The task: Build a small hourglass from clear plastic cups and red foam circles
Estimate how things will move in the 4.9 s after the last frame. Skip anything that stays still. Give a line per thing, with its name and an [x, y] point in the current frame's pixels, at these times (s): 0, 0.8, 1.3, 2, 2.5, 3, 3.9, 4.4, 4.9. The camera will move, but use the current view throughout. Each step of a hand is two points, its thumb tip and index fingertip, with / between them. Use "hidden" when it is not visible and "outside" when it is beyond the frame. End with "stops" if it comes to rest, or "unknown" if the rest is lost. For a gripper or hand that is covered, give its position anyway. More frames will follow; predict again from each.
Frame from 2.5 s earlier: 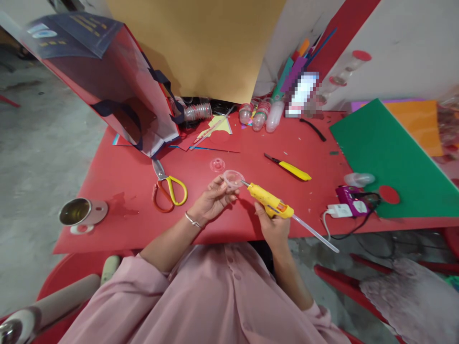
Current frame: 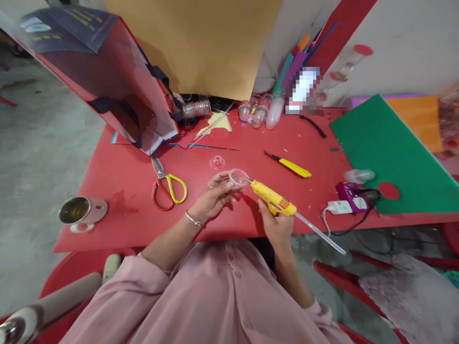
small clear plastic cup: [238, 180] [236, 179] [237, 179] [238, 180] [239, 184] [242, 188] [235, 178] stops
yellow hot glue gun: [273, 198] [273, 200] [273, 201] [275, 196] [276, 199] [279, 197] [268, 202] [266, 202] [263, 203]
left hand: [233, 184]/[233, 174] [234, 186]/[234, 173] [236, 187]/[236, 174] [235, 187]/[237, 174] [237, 189]/[241, 177] [237, 194]/[245, 182] [235, 184]/[234, 172] stops
right hand: [260, 201]/[263, 203] [260, 203]/[263, 205] [259, 204]/[261, 204] [261, 200]/[262, 206] [261, 203]/[263, 212] [263, 202]/[264, 206] [256, 204]/[259, 206] [253, 205]/[256, 208] [250, 205]/[253, 208]

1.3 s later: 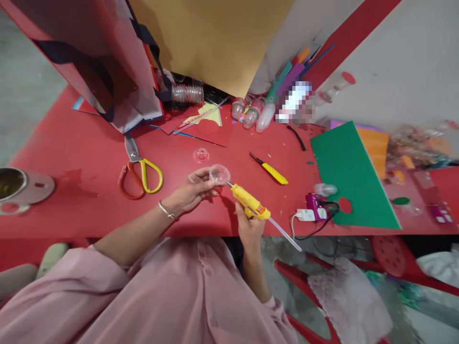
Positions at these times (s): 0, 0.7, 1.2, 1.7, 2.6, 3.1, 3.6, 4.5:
small clear plastic cup: [219, 176] [220, 177] [221, 181] [223, 186] [217, 174] stops
yellow hot glue gun: [250, 203] [253, 198] [253, 201] [257, 199] [246, 203] [244, 203] [241, 203] [248, 201]
left hand: [217, 184]/[219, 170] [216, 184]/[220, 171] [217, 186]/[224, 174] [216, 191]/[227, 180] [216, 180]/[217, 168] stops
right hand: [237, 204]/[238, 204] [239, 200]/[239, 206] [239, 203]/[239, 212] [241, 202]/[241, 207] [234, 203]/[236, 206] [231, 204]/[233, 208] [228, 204]/[231, 207] [235, 202]/[238, 206]

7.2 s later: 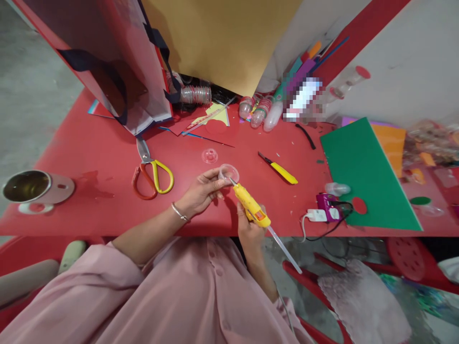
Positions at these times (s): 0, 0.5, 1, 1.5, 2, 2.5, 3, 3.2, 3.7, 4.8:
yellow hot glue gun: [252, 205] [255, 204] [257, 202] [256, 203] [257, 203] [255, 205] [257, 203] [254, 205] [254, 206] [287, 205]
right hand: [240, 205]/[242, 208] [242, 204]/[242, 207] [243, 204]/[244, 206] [243, 204]/[243, 207] [244, 203]/[246, 208] [242, 206]/[243, 209] [243, 205]/[244, 207] [242, 206]/[243, 208] [241, 205]/[243, 208] [270, 202]/[263, 210]

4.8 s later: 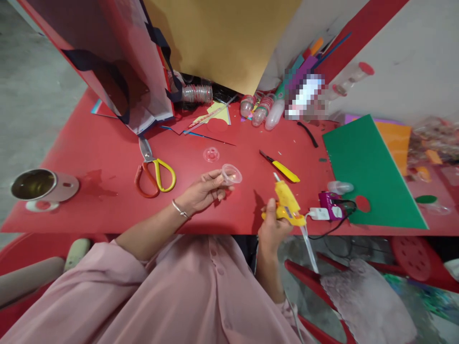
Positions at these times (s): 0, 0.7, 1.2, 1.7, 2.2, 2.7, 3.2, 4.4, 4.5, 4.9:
small clear plastic cup: [231, 175] [233, 179] [234, 180] [234, 182] [232, 182] [230, 189] [227, 188] [227, 176] stops
yellow hot glue gun: [288, 203] [266, 199] [264, 201] [266, 201] [262, 202] [261, 200] [262, 201] [260, 198] [260, 198] [255, 199]
left hand: [223, 179]/[232, 174] [228, 183]/[237, 173] [227, 184]/[236, 175] [227, 185]/[238, 177] [225, 180]/[235, 178] [227, 185]/[232, 182] [225, 184]/[231, 184] [226, 179]/[225, 171] stops
right hand: [271, 200]/[265, 208] [251, 202]/[250, 208] [249, 204]/[249, 203] [250, 202]/[249, 207] [248, 204]/[246, 209] [251, 204]/[247, 210] [253, 205]/[248, 210] [250, 200]/[244, 205] [250, 200]/[243, 205] [246, 202]/[239, 207]

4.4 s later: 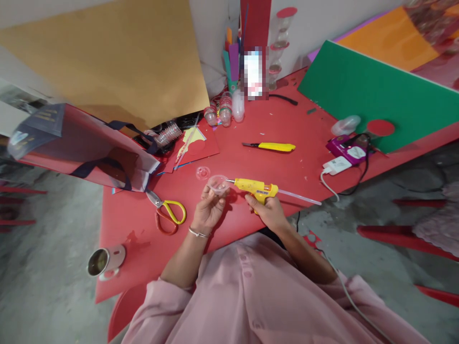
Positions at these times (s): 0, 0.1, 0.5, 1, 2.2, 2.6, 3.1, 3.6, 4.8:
right hand: [245, 195]/[247, 201] [245, 196]/[247, 201] [242, 199]/[244, 205] [245, 196]/[247, 204] [246, 197]/[248, 203] [246, 197]/[247, 202] [245, 199]/[249, 207] [248, 196]/[250, 202] [247, 203]/[251, 210]

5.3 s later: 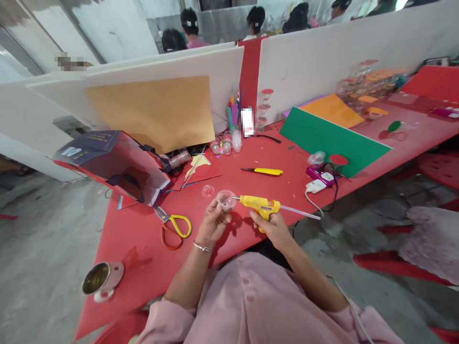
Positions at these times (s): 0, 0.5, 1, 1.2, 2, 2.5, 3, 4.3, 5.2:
small clear plastic cup: [226, 201] [223, 200] [229, 197] [236, 191] [229, 186] [230, 187] stops
yellow hot glue gun: [260, 205] [256, 207] [261, 202] [268, 195] [258, 198] [261, 193] [259, 196] stops
left hand: [223, 206]/[224, 196] [220, 207]/[222, 196] [227, 203]/[227, 192] [234, 195]/[232, 187] [227, 189]/[225, 183] [226, 189]/[227, 184] [226, 189]/[228, 185] [228, 190]/[230, 185] [232, 191]/[231, 185]
right hand: [251, 212]/[254, 222] [246, 216]/[250, 225] [253, 209]/[256, 219] [261, 203]/[262, 214] [256, 202]/[252, 202] [257, 200]/[253, 200] [257, 200]/[253, 201] [258, 203]/[254, 204] [258, 204]/[254, 203]

